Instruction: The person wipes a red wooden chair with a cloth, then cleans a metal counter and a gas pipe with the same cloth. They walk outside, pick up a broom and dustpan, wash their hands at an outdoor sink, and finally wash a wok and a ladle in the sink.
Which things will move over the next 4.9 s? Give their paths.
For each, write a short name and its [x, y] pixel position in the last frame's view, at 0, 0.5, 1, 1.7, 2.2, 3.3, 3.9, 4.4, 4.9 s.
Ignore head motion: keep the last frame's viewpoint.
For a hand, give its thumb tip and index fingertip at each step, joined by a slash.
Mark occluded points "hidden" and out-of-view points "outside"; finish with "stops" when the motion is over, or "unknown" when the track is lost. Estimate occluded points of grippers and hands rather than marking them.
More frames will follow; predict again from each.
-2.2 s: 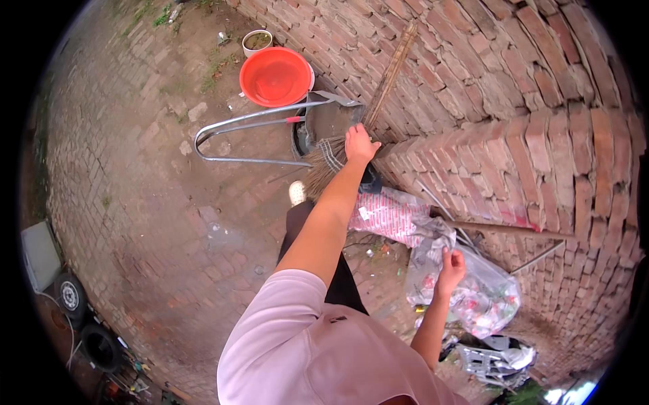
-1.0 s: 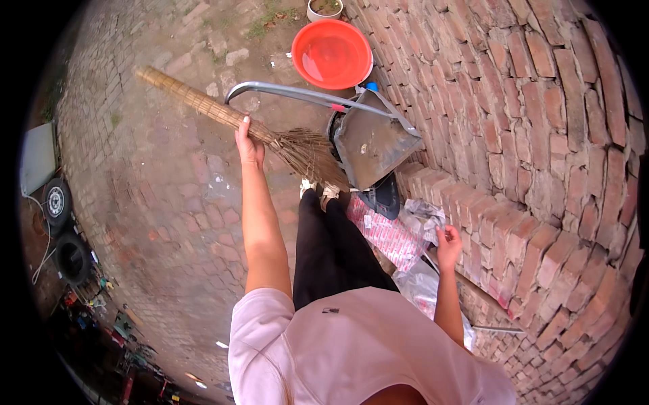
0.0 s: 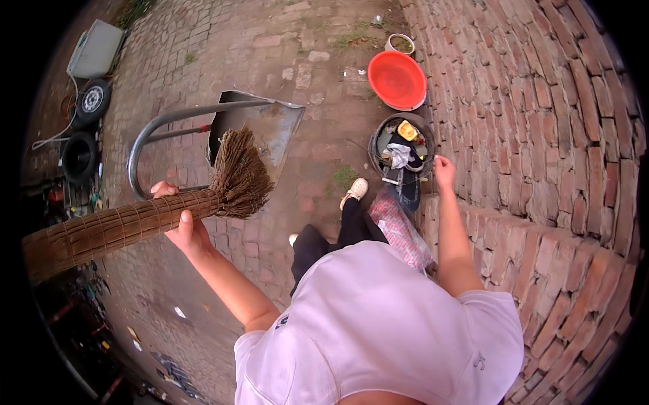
straw broom: [177, 211] [157, 324] [180, 342] [136, 287] [98, 262] [65, 220] [55, 193] [65, 160] [76, 149]
metal dustpan with loop handle: [259, 127] [160, 276] [170, 283] [126, 241] [97, 217] [71, 193] [63, 178] [68, 156] [81, 137]
left hand: [187, 215]/[169, 190] [152, 315]/[147, 314] [158, 328]/[161, 333] [115, 269]/[117, 272] [87, 245]/[88, 248] [63, 210]/[64, 212] [57, 188]/[57, 189] [65, 159]/[65, 159] [76, 144]/[76, 145]
right hand: [435, 156]/[434, 157] [375, 175]/[380, 178] [258, 107]/[264, 106] [137, 150]/[140, 149] [139, 125]/[141, 125] [104, 137]/[103, 138] [78, 148]/[80, 147] [80, 153]/[82, 154] [79, 140]/[80, 140]

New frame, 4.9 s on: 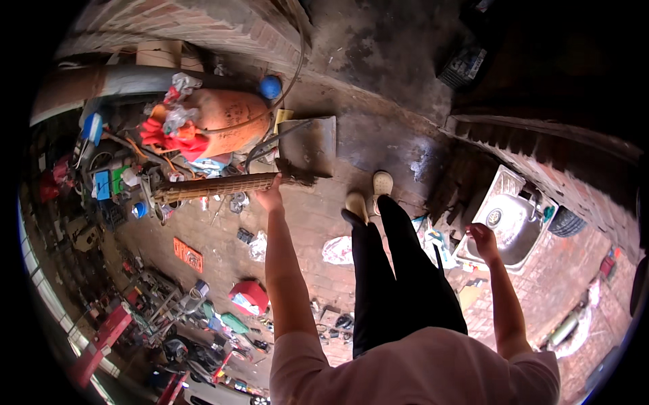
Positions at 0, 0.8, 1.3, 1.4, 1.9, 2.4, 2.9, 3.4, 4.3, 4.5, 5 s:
straw broom: [243, 183] [247, 145] [285, 121] [351, 93] stops
left hand: [278, 175]/[260, 174] [259, 139]/[257, 154] [270, 115]/[236, 120] [281, 111]/[247, 113] [412, 213]/[411, 210] [467, 218]/[464, 216] [489, 190]/[484, 196] [501, 192]/[495, 202] [489, 189]/[478, 193] [497, 199]/[493, 195] [275, 125]/[277, 122]
right hand: [471, 229]/[468, 228] [434, 253]/[431, 251] [423, 269]/[419, 267] [424, 269]/[420, 268] [508, 231]/[516, 235] [530, 210]/[531, 204] [506, 207]/[508, 198] [510, 202]/[504, 197] [512, 216]/[510, 209] [511, 209]/[514, 205] [507, 211]/[510, 206]

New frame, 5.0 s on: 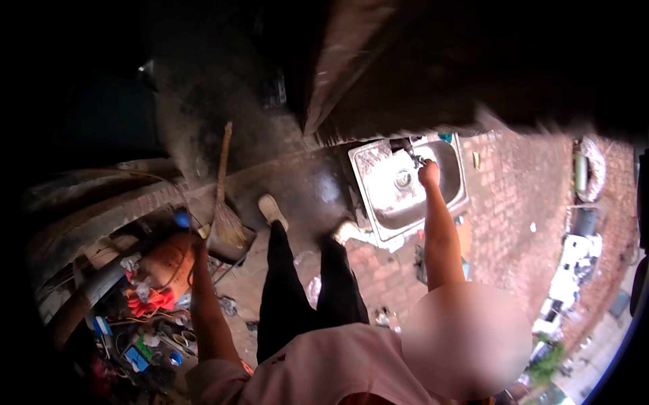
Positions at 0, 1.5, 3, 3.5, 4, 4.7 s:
left hand: [217, 237]/[217, 234] [117, 136]/[125, 132] unknown
right hand: [432, 167]/[434, 159] outside unknown

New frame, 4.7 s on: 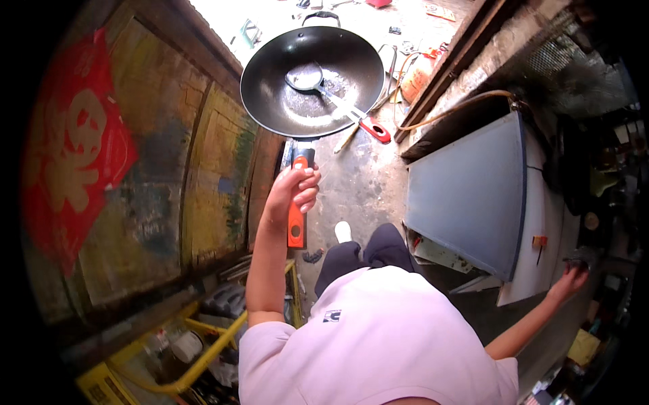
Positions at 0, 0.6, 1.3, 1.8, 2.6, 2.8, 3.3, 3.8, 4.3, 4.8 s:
black wok with orange handle: [312, 83] [337, 44] [275, 18] [258, 55] [246, 78] [246, 78] [244, 76] [240, 79] [237, 80] [231, 83]
metal ladle with red handle: [338, 101] [338, 33] [276, 4] [252, 42] [240, 65] [239, 66] [236, 64] [234, 66] [230, 66] [226, 69]
steel wool scrubber: [576, 263] [432, 38] outside [227, 50] [219, 85] [218, 85] [219, 85] [218, 84] [217, 84] [225, 68]
left hand: [310, 171]/[316, 171] [323, 76]/[326, 77] [277, 31]/[280, 32] [274, 47]/[274, 49] [262, 62]/[264, 65] [261, 65]/[263, 66] [258, 63]/[259, 65] [256, 65]/[259, 65] [251, 67]/[256, 63] [249, 67]/[250, 69]
right hand: [578, 263]/[583, 257] [436, 40]/[438, 36] outside [229, 49]/[229, 49] [221, 84]/[220, 83] [221, 84]/[218, 84] [221, 83]/[220, 82] [220, 82]/[219, 81] [221, 82]/[219, 81] [228, 66]/[227, 65]

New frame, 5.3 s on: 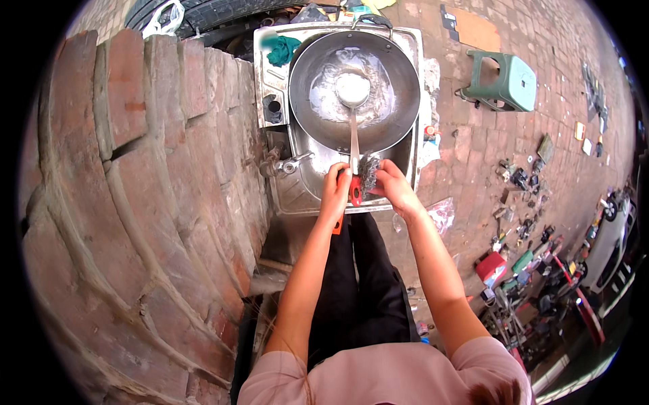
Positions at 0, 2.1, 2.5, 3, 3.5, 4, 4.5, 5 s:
steel wool scrubber: [368, 174] [357, 124] [361, 109] [344, 93] [365, 79] [366, 88] [298, 115] [357, 94]
left hand: [353, 173]/[346, 165] [345, 175]/[350, 199] [354, 188]/[351, 196] [343, 184]/[350, 191] [340, 183]/[346, 198] [349, 207]/[350, 197] [352, 210]/[351, 210] [356, 207]/[353, 207]
right hand: [377, 169]/[375, 169] [348, 116]/[350, 122] [351, 104]/[366, 103] [353, 107]/[342, 97] [362, 90]/[356, 78] [366, 99]/[361, 83] [311, 123]/[305, 117] [346, 106]/[347, 98]

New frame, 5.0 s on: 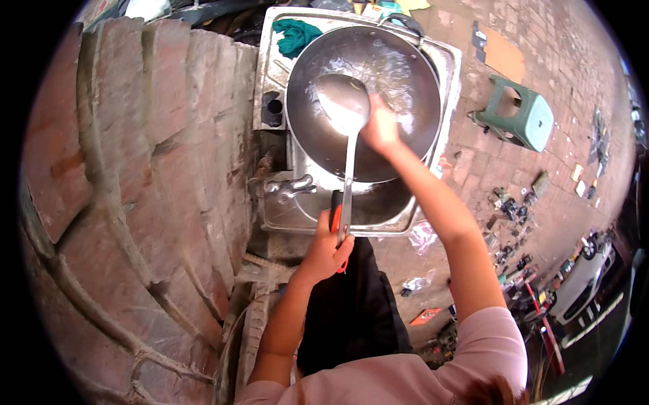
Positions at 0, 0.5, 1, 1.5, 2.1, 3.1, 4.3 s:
black wok with orange handle: [364, 104] [370, 105] [379, 108] [383, 108] [382, 106] [387, 106] [460, 191]
metal ladle with red handle: [350, 167] [356, 166] [348, 168] [351, 164] [377, 165] [374, 164] [369, 278]
steel wool scrubber: [373, 103] [378, 73] [419, 130] [429, 135] [353, 42] [326, 103] [420, 140]
left hand: [351, 239]/[348, 237] [358, 243]/[356, 236] [365, 239]/[366, 234] [363, 238]/[364, 233] [377, 246]/[369, 251] [378, 237]/[372, 244] [372, 298]/[374, 324]
right hand: [358, 114]/[360, 106] [386, 86]/[384, 83] [418, 130]/[420, 125] [422, 121]/[423, 121] [347, 48]/[355, 42] [333, 118]/[329, 107] [418, 106]/[414, 94]

